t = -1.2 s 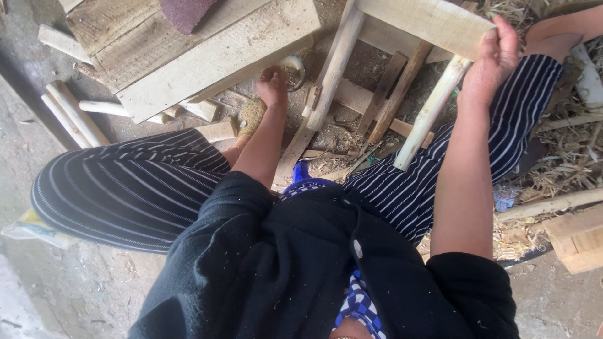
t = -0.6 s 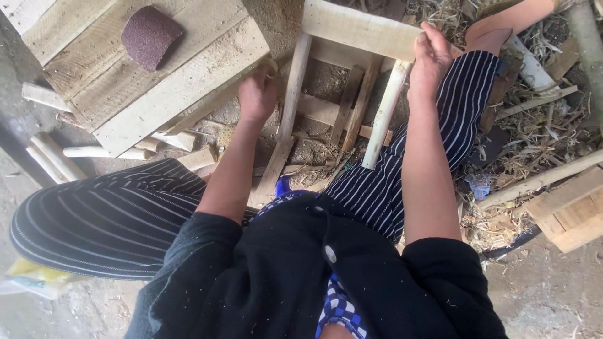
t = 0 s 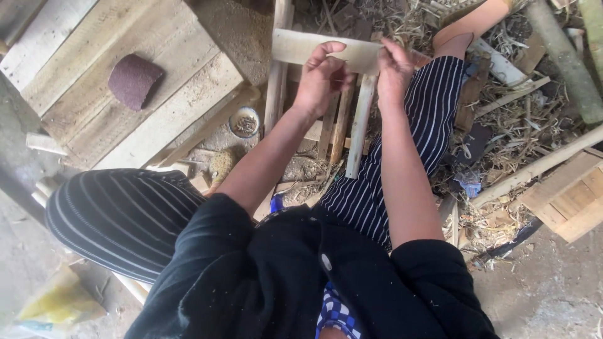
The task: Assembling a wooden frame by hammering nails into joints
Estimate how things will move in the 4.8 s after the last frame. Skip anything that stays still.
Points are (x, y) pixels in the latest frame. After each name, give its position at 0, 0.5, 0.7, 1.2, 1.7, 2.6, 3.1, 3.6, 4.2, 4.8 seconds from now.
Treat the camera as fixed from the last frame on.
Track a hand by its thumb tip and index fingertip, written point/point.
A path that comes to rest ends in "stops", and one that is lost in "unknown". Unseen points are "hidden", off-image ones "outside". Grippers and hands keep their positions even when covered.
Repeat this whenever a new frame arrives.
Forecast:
small metal nail: (336, 81) (369, 58) (377, 50) (376, 43) (387, 45) (383, 48) (385, 47) hidden hidden (382, 46)
left hand: (339, 61)/(343, 50) (363, 49)/(365, 37) (364, 50)/(365, 36) (365, 50)/(367, 33) (364, 54)/(362, 38) (372, 59)/(375, 47) (372, 54)/(372, 52) (374, 56)/(372, 51) (373, 58)/(376, 48) (372, 52)/(374, 50)
right hand: (379, 50)/(382, 41) (379, 55)/(382, 41) (386, 52)/(385, 39) (376, 49)/(375, 41) (391, 44)/(394, 46) (390, 43)/(390, 45) (392, 45)/(390, 47) (391, 47)/(389, 46) (386, 45)/(387, 47) (377, 46)/(381, 48)

